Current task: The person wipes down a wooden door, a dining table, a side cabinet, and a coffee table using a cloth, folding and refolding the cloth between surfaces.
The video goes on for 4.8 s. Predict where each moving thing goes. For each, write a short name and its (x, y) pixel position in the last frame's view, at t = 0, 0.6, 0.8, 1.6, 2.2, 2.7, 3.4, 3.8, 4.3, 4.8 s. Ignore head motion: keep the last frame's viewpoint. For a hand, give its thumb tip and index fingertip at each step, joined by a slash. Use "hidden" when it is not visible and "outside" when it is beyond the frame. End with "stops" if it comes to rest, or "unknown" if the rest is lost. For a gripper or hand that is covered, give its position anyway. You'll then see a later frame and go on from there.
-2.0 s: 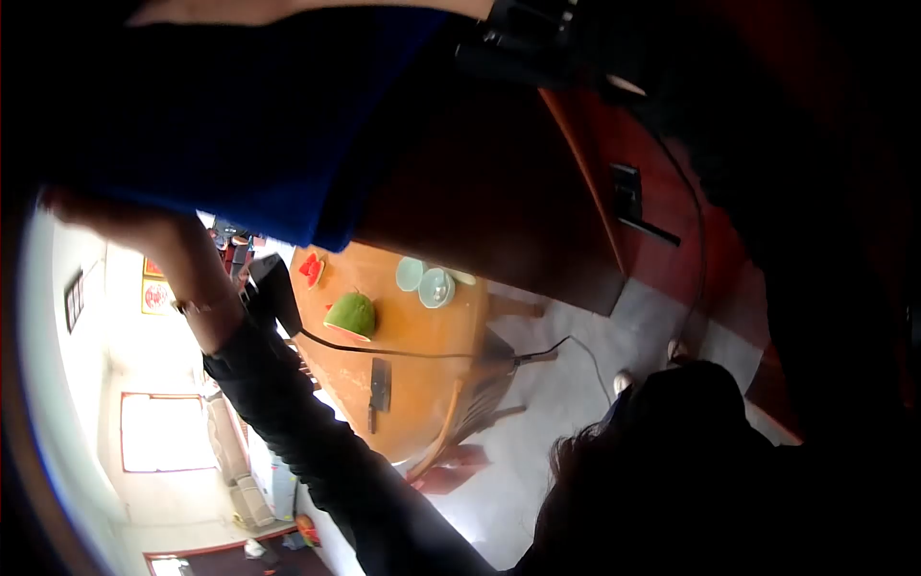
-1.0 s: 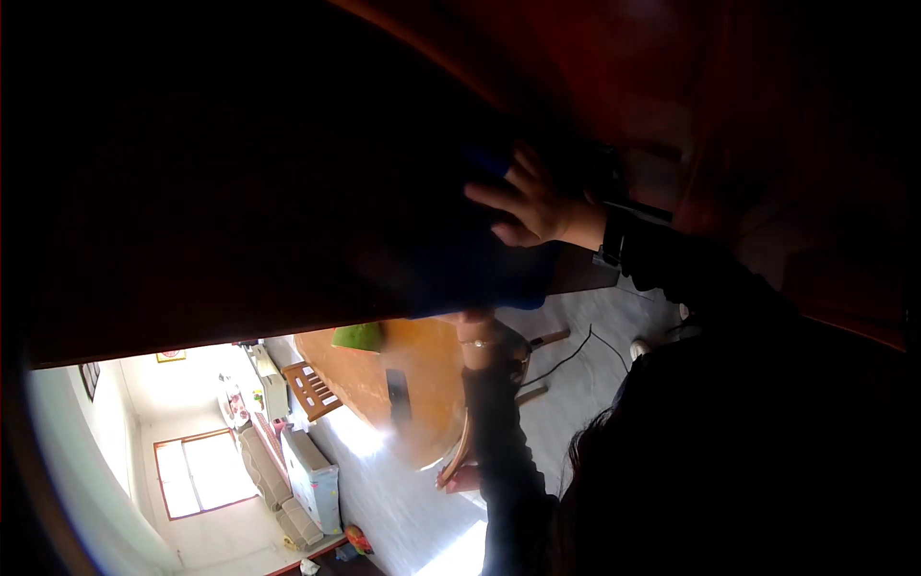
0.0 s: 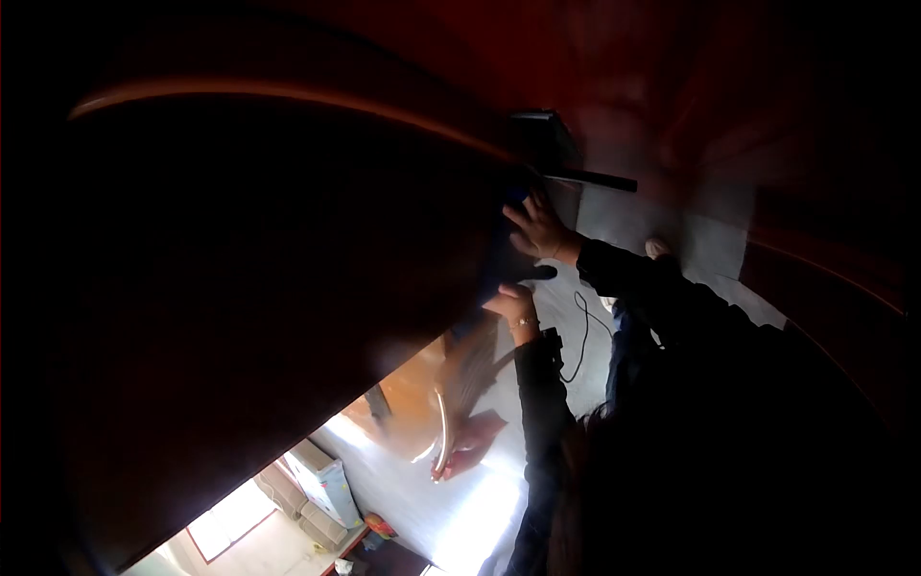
dark blue cloth: (514, 256) (537, 286) (556, 321) (576, 409) (582, 448) (560, 550) (464, 561) (414, 527) (385, 517) (364, 503)
left hand: (503, 282)/(468, 265) (526, 289)/(525, 284) (539, 325)/(543, 330) (585, 433)/(578, 442) (602, 455)/(605, 451) (552, 574)/(552, 562) outside/(462, 563) (414, 539)/(418, 527) (387, 537)/(390, 532) (376, 516)/(383, 515)
right hand: (504, 243)/(496, 211) (535, 286)/(533, 272) (565, 321)/(559, 309) (578, 384)/(561, 379) (566, 450)/(552, 448) (544, 525)/(531, 522) (445, 558)/(459, 553) (398, 525)/(398, 516) (383, 508)/(378, 491) (347, 497)/(345, 492)

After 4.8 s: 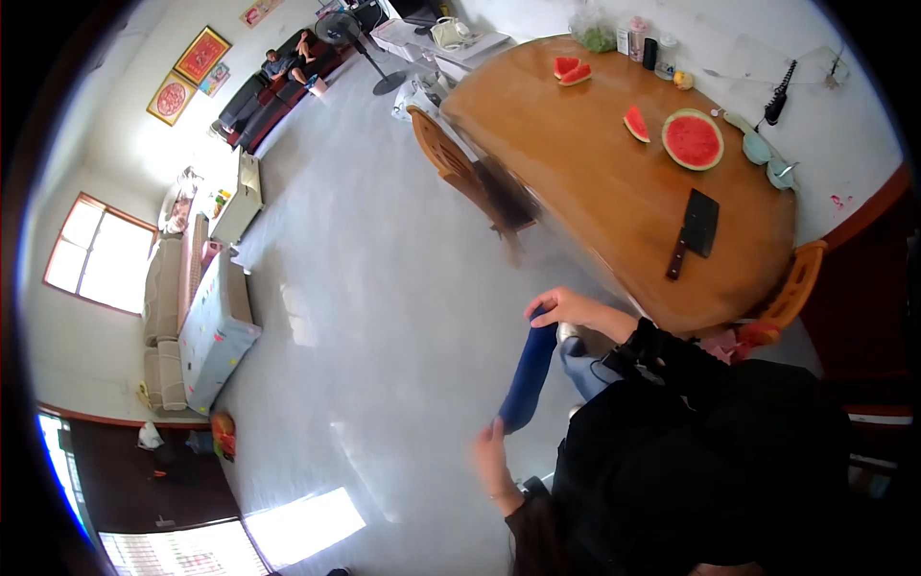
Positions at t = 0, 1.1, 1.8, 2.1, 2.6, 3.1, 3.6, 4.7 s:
dark blue cloth: (530, 370) (588, 187) (591, 186) (588, 179) (559, 133) (542, 106) (540, 127) (619, 182)
left hand: (497, 420)/(499, 429) (545, 174)/(542, 180) (577, 203)/(587, 183) (571, 195)/(581, 175) (538, 146)/(542, 129) (529, 117)/(532, 101) (534, 134)/(541, 121) (616, 188)/(629, 172)
right hand: (534, 324)/(526, 316) (633, 193)/(646, 187) (583, 203)/(604, 185) (582, 196)/(596, 174) (549, 147)/(560, 127) (536, 118)/(547, 98) (542, 131)/(552, 121) (629, 189)/(641, 184)

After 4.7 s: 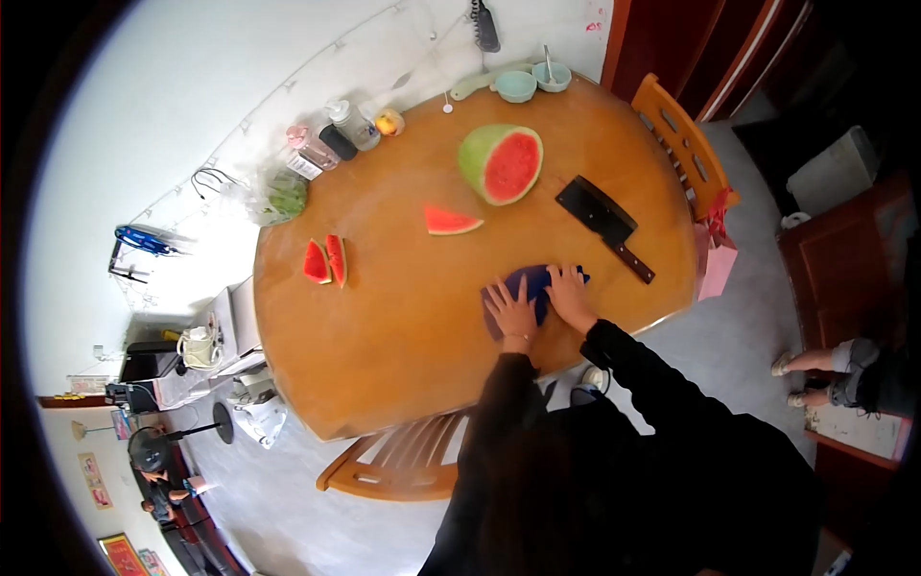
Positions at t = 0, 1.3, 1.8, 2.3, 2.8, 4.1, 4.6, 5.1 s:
dark blue cloth: (532, 294) (517, 260) (560, 358) (461, 541) (442, 527) (330, 502) (389, 512) (449, 508)
left hand: (533, 298)/(521, 274) (520, 278)/(506, 260) (561, 378)/(556, 363) (481, 544)/(459, 538) (459, 539)/(444, 534) (332, 516)/(322, 504) (399, 524)/(389, 513) (464, 525)/(454, 514)
right hand: (548, 287)/(550, 269) (533, 259)/(531, 239) (578, 351)/(568, 337) (471, 535)/(452, 540) (439, 514)/(422, 516) (340, 502)/(334, 491) (391, 505)/(373, 493) (449, 498)/(429, 487)

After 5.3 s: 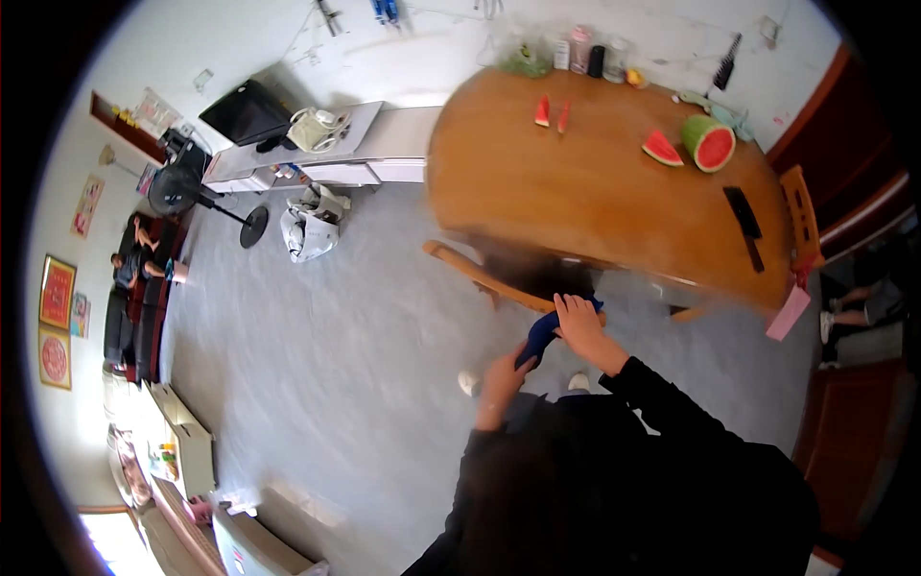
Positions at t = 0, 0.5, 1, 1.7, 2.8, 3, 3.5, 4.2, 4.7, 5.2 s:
dark blue cloth: (544, 331) (430, 290) (379, 311) (292, 238) (434, 108) (445, 85) (438, 141) (399, 120) (405, 134) (399, 139)
left hand: (534, 360)/(526, 344) (421, 318)/(415, 301) (366, 320)/(370, 314) (292, 235)/(290, 234) (431, 95)/(445, 91) (447, 77)/(461, 72) (424, 122)/(435, 124) (408, 105)/(420, 113) (402, 110)/(428, 117) (388, 99)/(414, 116)
right hand: (556, 329)/(554, 295) (448, 282)/(450, 240) (398, 295)/(385, 280) (297, 241)/(282, 230) (434, 100)/(447, 103) (440, 82)/(450, 83) (419, 156)/(426, 160) (410, 100)/(421, 100) (438, 163)/(453, 171) (418, 153)/(425, 160)

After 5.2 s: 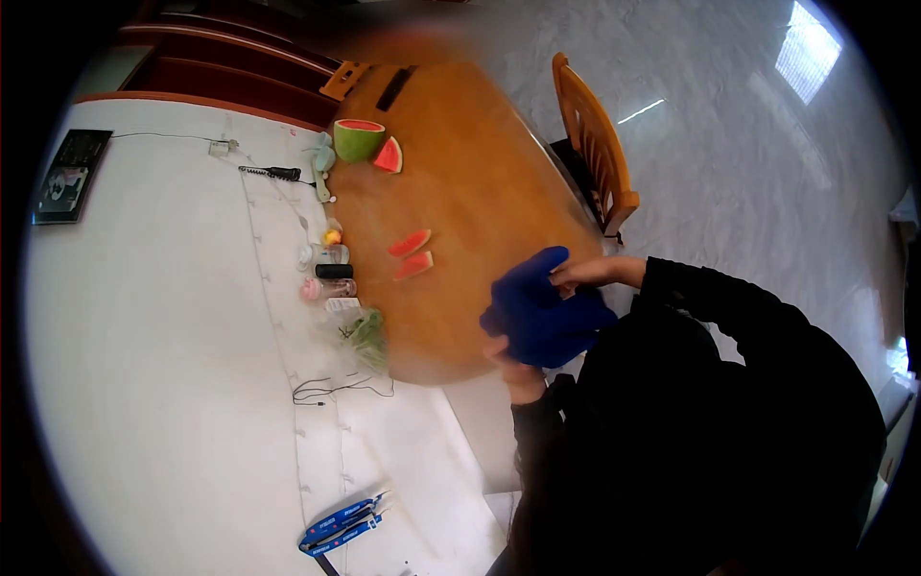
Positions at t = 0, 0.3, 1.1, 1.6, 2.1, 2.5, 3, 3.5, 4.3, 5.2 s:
dark blue cloth: (544, 310) (542, 297) (588, 295) (460, 198) (548, 269) (533, 276) (527, 261) (507, 222) (475, 155) (542, 272)
left hand: (497, 332)/(505, 285) (497, 339)/(493, 317) (534, 336)/(534, 330) (383, 260)/(383, 258) (500, 327)/(496, 322) (481, 323)/(483, 317) (533, 295)/(513, 277) unknown
right hand: (546, 281)/(546, 288) (567, 259)/(554, 260) (621, 237)/(607, 215) (526, 116)/(530, 111) (615, 258)/(613, 255) (581, 223)/(580, 220) (552, 267)/(546, 242) (525, 224)/(520, 198) (488, 159)/(482, 135) (575, 290)/(563, 263)

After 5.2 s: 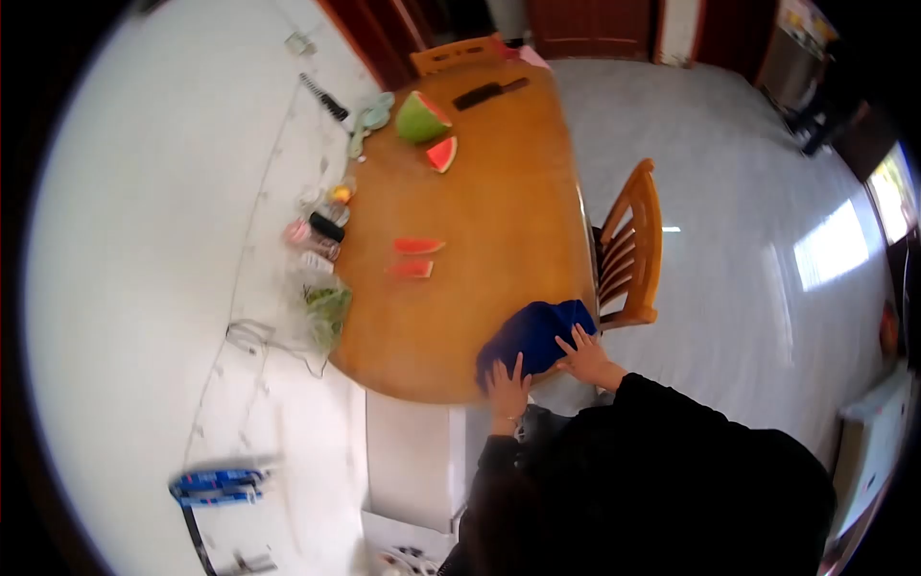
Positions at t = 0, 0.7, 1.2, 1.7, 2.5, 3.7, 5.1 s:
dark blue cloth: (535, 338) (515, 352) (387, 345) (365, 335) (486, 373) (369, 374) (493, 390)
left hand: (530, 375)/(519, 351) (502, 374)/(481, 362) (388, 368)/(366, 368) unknown
right hand: (557, 368)/(558, 339) (539, 356)/(535, 327) (406, 354)/(391, 334) (377, 344)/(366, 323) (514, 382)/(507, 372) (385, 378)/(380, 368) (513, 392)/(501, 385)

